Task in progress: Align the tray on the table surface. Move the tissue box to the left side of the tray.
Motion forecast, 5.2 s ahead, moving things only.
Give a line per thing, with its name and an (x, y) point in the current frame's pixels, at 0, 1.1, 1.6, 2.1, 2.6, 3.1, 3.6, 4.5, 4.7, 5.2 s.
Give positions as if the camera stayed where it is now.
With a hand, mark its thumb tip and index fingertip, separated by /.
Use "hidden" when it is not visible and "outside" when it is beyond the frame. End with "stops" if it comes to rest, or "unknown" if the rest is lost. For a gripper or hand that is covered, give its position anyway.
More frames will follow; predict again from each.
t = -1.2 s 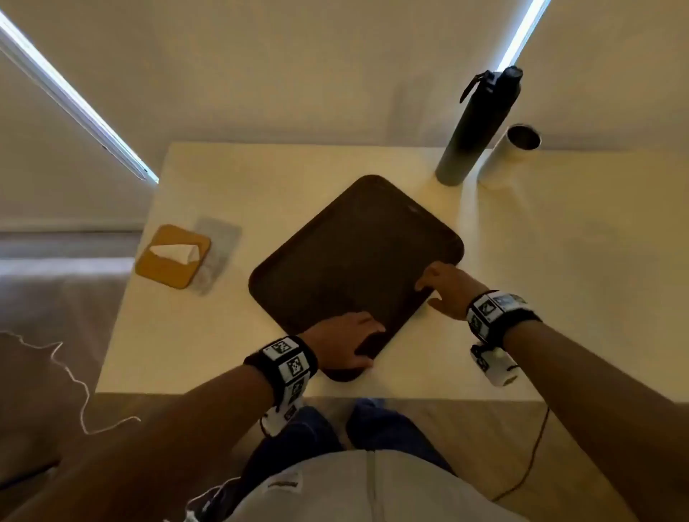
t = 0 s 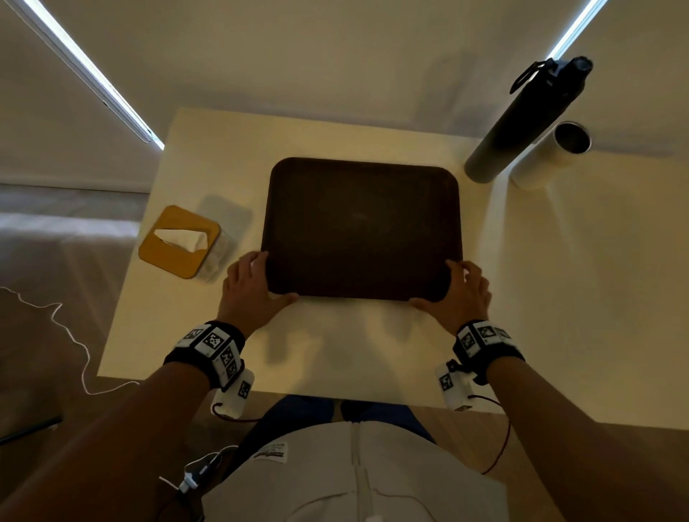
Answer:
dark brown tray: (363, 228) (355, 191) stops
tissue box with wooden lid: (181, 242) (181, 242) (181, 242) (181, 242) (181, 242) (181, 243) (178, 232) (203, 129) (202, 129) (196, 124)
left hand: (298, 295)/(264, 255) (287, 245)/(258, 213) (289, 249)/(261, 217) (274, 277)/(247, 248) (171, 301)/(130, 265) (159, 276)/(152, 231) (149, 261)/(152, 218) (183, 153)/(177, 120) (182, 152)/(176, 120) (170, 143)/(173, 106)
right hand: (412, 299)/(448, 265) (407, 262)/(448, 229) (409, 265)/(449, 230) (392, 258)/(418, 217) (235, 276)/(234, 235) (201, 272)/(215, 225) (199, 259)/(212, 213) (215, 154)/(234, 119) (213, 154)/(234, 120) (185, 163)/(232, 126)

